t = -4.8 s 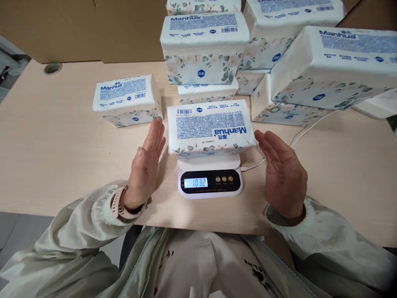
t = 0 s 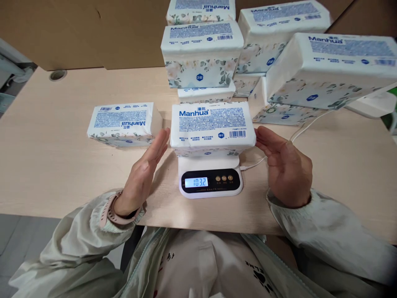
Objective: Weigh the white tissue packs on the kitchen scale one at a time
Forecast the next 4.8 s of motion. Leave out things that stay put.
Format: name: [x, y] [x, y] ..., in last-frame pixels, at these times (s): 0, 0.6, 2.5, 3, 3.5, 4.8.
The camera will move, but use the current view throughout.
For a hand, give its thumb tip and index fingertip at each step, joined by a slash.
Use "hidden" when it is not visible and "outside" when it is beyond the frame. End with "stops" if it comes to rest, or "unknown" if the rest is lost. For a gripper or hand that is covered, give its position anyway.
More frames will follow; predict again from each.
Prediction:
white tissue pack: [123, 125] [123, 125] [123, 125] [144, 90] [145, 79] [145, 79]
white tissue pack: [212, 128] [212, 128] [212, 128] [111, 52] [118, 40] [118, 40]
white tissue pack: [202, 54] [202, 54] [202, 54] [202, 54] [201, 52] [209, 129]
left hand: [144, 164]/[165, 130] [147, 163]/[168, 128] [132, 162]/[85, 128] [141, 96]/[124, 63] [152, 35]/[186, 33] [154, 163]/[163, 126]

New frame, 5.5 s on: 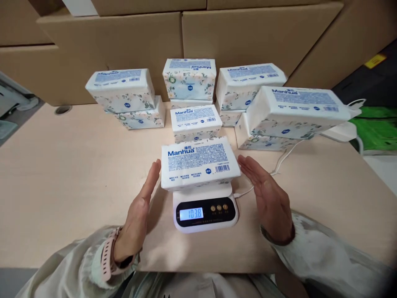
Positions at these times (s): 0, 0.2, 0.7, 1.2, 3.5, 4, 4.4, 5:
white tissue pack: [195, 123] [195, 123] [195, 123] [195, 123] [189, 118] [199, 159] stops
left hand: [141, 198]/[155, 162] [140, 199]/[156, 162] [142, 200]/[158, 161] [140, 199]/[156, 161] [153, 133]/[174, 118] [158, 198]/[163, 163] [147, 191]/[160, 161] [147, 193]/[164, 159]
right hand: [259, 180]/[246, 158] [260, 179]/[246, 158] [262, 182]/[245, 160] [262, 182]/[247, 162] [220, 127]/[209, 107] [243, 182]/[236, 152] [262, 180]/[248, 160] [259, 181]/[246, 162]

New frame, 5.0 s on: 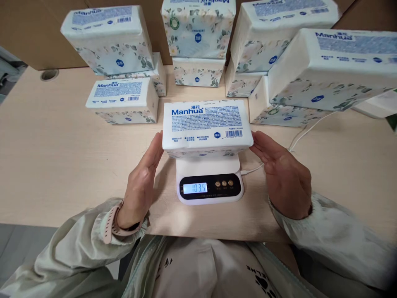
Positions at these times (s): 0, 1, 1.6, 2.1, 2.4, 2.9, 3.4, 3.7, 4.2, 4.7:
white tissue pack: [207, 128] [88, 74] [90, 70] stops
white tissue pack: [198, 27] [198, 27] [197, 23] outside [209, 118] [207, 128] stops
left hand: [147, 166]/[165, 130] [47, 80]/[48, 59] [174, 2]/outside [147, 7]/outside [167, 164]/[182, 113] [147, 164]/[152, 128] [147, 163]/[157, 127] [146, 163]/[157, 128] [141, 160]/[169, 125] [141, 162]/[170, 127]
right hand: [274, 157]/[262, 134] [109, 91]/[121, 49] [214, 19]/[236, 0] outside [254, 161]/[264, 112] [269, 158]/[280, 126] [276, 161]/[275, 129] [276, 161]/[274, 130] [275, 162]/[272, 132] [275, 163]/[268, 130]

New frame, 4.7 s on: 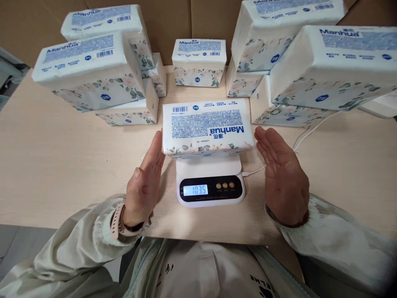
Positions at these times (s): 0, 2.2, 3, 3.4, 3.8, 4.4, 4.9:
white tissue pack: [199, 62] [201, 63] [209, 126] [209, 134] stops
right hand: [277, 165]/[270, 131] [215, 55]/[220, 51] [253, 166]/[254, 116] [272, 167]/[280, 133] [280, 167]/[282, 134] [281, 170]/[276, 138] [278, 170]/[271, 139]

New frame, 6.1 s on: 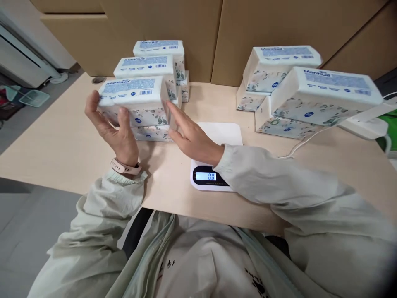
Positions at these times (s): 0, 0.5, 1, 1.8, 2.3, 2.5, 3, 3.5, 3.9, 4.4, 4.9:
white tissue pack: [324, 96] [324, 96] [304, 93] [227, 131] stops
left hand: [101, 129]/[96, 94] [240, 73]/[266, 70] [264, 110]/[283, 94] [178, 144]/[190, 123] [176, 144]/[190, 124] [176, 145]/[190, 124] [174, 144]/[189, 125] [171, 144]/[187, 125] stops

